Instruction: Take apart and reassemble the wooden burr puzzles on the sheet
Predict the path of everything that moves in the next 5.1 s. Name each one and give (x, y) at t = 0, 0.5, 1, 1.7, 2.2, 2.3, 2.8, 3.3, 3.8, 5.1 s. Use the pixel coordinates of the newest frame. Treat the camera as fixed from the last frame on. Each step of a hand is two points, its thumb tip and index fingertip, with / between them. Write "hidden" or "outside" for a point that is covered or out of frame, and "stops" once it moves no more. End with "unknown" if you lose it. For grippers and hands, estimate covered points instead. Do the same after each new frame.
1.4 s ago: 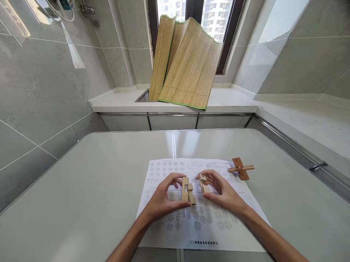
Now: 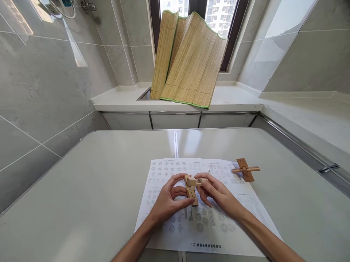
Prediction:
light notched wooden block: (194, 182) (191, 188) (192, 188) (191, 187) (192, 187) (191, 187) (191, 187) (191, 187) (191, 188) (182, 178)
light notched wooden block: (190, 190) (192, 194) (194, 197) (193, 195) (194, 196) (194, 196) (193, 196) (194, 196) (193, 196) (185, 186)
light notched wooden block: (195, 201) (195, 201) (195, 201) (195, 201) (195, 201) (195, 201) (195, 201) (195, 201) (195, 201) (192, 194)
left hand: (195, 201)/(188, 176) (198, 208)/(192, 181) (198, 211)/(195, 183) (198, 209)/(192, 182) (199, 210)/(193, 183) (199, 210)/(193, 182) (198, 209)/(192, 182) (198, 209)/(192, 182) (198, 209)/(192, 182) (189, 192)/(181, 174)
right hand: (202, 180)/(196, 181) (198, 188)/(197, 187) (198, 187)/(198, 188) (197, 187)/(195, 185) (197, 188)/(195, 187) (197, 188)/(195, 188) (196, 187)/(194, 187) (196, 187)/(195, 187) (196, 187)/(194, 187) (193, 202)/(199, 201)

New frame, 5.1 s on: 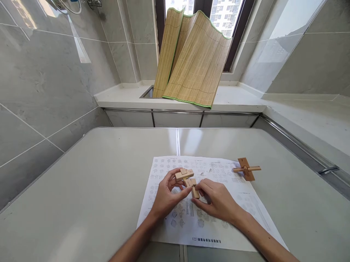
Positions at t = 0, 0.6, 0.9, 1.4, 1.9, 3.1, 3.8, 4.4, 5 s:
light notched wooden block: (184, 175) (183, 174) (183, 174) (186, 177) (187, 183) (189, 188) (220, 165) (226, 162) (226, 162)
light notched wooden block: (187, 182) (186, 181) (187, 182) (189, 184) (191, 189) (194, 189) (221, 166) (226, 161) (226, 161)
light notched wooden block: (195, 189) (199, 184) (200, 183) (199, 183) (197, 185) (198, 189) (222, 167) (227, 164) (227, 164)
left hand: (191, 188)/(184, 171) (190, 188)/(182, 169) (190, 189)/(182, 170) (193, 192)/(186, 171) (196, 200)/(192, 178) (196, 203)/(196, 176) (188, 183)/(185, 174) (192, 192)/(191, 197) (179, 178)/(177, 182)
right hand: (194, 198)/(200, 197) (200, 188)/(194, 183) (200, 187)/(196, 182) (200, 188)/(197, 183) (201, 190)/(195, 183) (202, 184)/(205, 199) (222, 165)/(223, 172) (216, 186)/(215, 198) (216, 190)/(215, 198)

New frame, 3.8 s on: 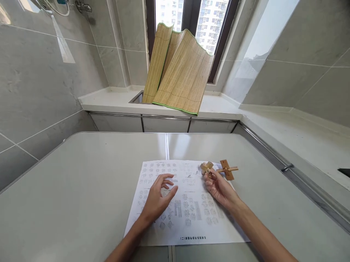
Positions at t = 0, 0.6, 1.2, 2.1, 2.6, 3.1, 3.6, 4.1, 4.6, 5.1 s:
flat brown notched wooden slat: (227, 170) (227, 170) (227, 170) (227, 170) (226, 167) (195, 172) (180, 187) (170, 184) (169, 184) (172, 194)
flat brown notched wooden slat: (228, 170) (228, 170) (228, 170) (228, 170) (230, 168) (190, 172) (174, 193) (172, 195) (171, 197) (171, 188)
flat brown slotted wooden slat: (227, 170) (227, 170) (227, 170) (227, 170) (226, 165) (192, 168) (174, 183) (178, 187) (177, 187) (170, 184)
left hand: (177, 187)/(175, 178) (181, 194)/(180, 200) (169, 182)/(166, 186) (169, 182)/(166, 187) (168, 182)/(167, 188) (171, 182)/(171, 179) (170, 201)/(183, 181) (172, 205)/(181, 183) (176, 205)/(178, 179) (178, 203)/(175, 177)
right hand: (208, 168)/(209, 175) (202, 188)/(202, 199) (202, 191)/(202, 199) (209, 186)/(207, 194) (226, 165)/(226, 171) (190, 179)/(187, 191) (181, 198)/(184, 217) (179, 198)/(179, 209) (178, 195)/(178, 206) (180, 189)/(176, 190)

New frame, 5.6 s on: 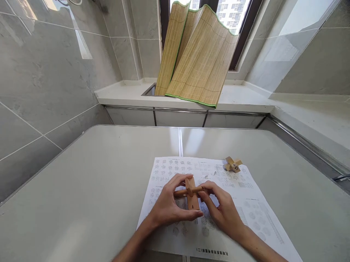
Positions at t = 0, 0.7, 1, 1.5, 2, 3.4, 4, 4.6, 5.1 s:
flat brown notched wooden slat: (192, 199) (192, 199) (194, 201) (195, 202) (186, 189) (167, 175) stops
flat brown notched wooden slat: (188, 191) (188, 187) (189, 187) (190, 187) (194, 179) (193, 189) (192, 189) (134, 183) (157, 184)
flat brown slotted wooden slat: (189, 189) (192, 184) (193, 183) (195, 184) (200, 179) (201, 194) (204, 193) (192, 182) (174, 173)
left hand: (203, 217)/(196, 178) (202, 214)/(187, 170) (203, 216)/(188, 169) (205, 217)/(188, 171) (194, 199)/(182, 170) (187, 181)/(185, 193) (185, 179)/(183, 191) (140, 182)/(137, 189) (159, 184)/(154, 197)
right hand: (201, 191)/(196, 192) (201, 191)/(198, 193) (202, 189)/(199, 192) (204, 189)/(201, 190) (209, 182)/(204, 184) (208, 193)/(196, 187) (206, 189)/(200, 185) (193, 179)/(191, 178) (174, 170)/(175, 172)

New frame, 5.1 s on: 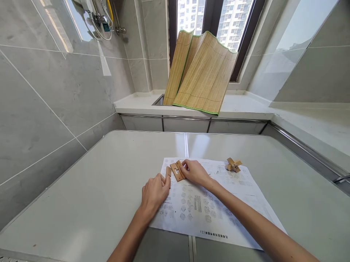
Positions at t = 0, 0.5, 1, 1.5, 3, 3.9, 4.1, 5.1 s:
light notched wooden block: (234, 166) (234, 166) (234, 166) (234, 163) (206, 190) (196, 171) (199, 174) (200, 185)
light notched wooden block: (234, 165) (234, 165) (234, 165) (233, 161) (207, 191) (197, 178) (200, 182) (208, 183)
light notched wooden block: (235, 167) (235, 167) (235, 167) (236, 164) (208, 187) (208, 181) (207, 183) (217, 180)
flat brown notched wooden slat: (176, 172) (175, 172) (172, 166) (165, 164) stops
flat brown notched wooden slat: (168, 174) (171, 180) (165, 173) (160, 167) stops
flat brown slotted wooden slat: (182, 170) (182, 171) (176, 163) (171, 160) stops
left hand: (169, 177)/(165, 187) (183, 186)/(176, 165) (181, 170)/(175, 157) (191, 174)/(190, 164) (219, 206)/(211, 181) (205, 182)/(200, 170) (209, 186)/(202, 171) (205, 198)/(201, 178)
right hand: (181, 167)/(182, 169) (193, 172)/(189, 172) (217, 176)/(212, 180) (236, 160)/(227, 166) (208, 190)/(208, 198) (209, 191)/(207, 173) (209, 193)/(205, 175) (220, 185)/(224, 188)

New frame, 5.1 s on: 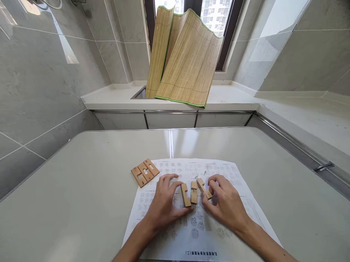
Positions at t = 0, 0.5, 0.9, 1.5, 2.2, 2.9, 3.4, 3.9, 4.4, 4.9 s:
light notched wooden block: (185, 195) (181, 201) (171, 199) (126, 204) (128, 200) (130, 196) stops
light notched wooden block: (194, 192) (186, 198) (177, 197) (130, 200) (133, 195) (136, 191) stops
light notched wooden block: (204, 188) (191, 196) (182, 195) (132, 198) (138, 193) (144, 189) stops
flat brown notched wooden slat: (145, 172) (145, 172) (145, 172) (145, 172) (148, 172) (166, 168) (196, 186) (195, 185) hidden hidden
flat brown notched wooden slat: (138, 177) (138, 177) (138, 177) (138, 177) (143, 179) (165, 187) (184, 194) (182, 183) (196, 183) (200, 184)
flat brown slotted wooden slat: (152, 167) (152, 167) (152, 167) (152, 167) (153, 168) (172, 171) (207, 187) (208, 180) (206, 182) (211, 182)
left hand: (192, 211)/(186, 187) (196, 213)/(191, 185) (184, 209)/(179, 181) (140, 200)/(127, 186) (154, 184)/(143, 165) (170, 180)/(176, 171) (186, 212)/(186, 181) (182, 187)/(178, 189) (192, 184)/(192, 200) (193, 186)/(195, 204)
right hand: (207, 192)/(212, 196) (199, 202)/(195, 200) (197, 199)/(193, 200) (197, 202)/(194, 204) (198, 201)/(193, 202) (198, 200)/(194, 201) (197, 198)/(199, 173) (204, 189)/(207, 168) (214, 193)/(203, 173) (220, 195)/(204, 171)

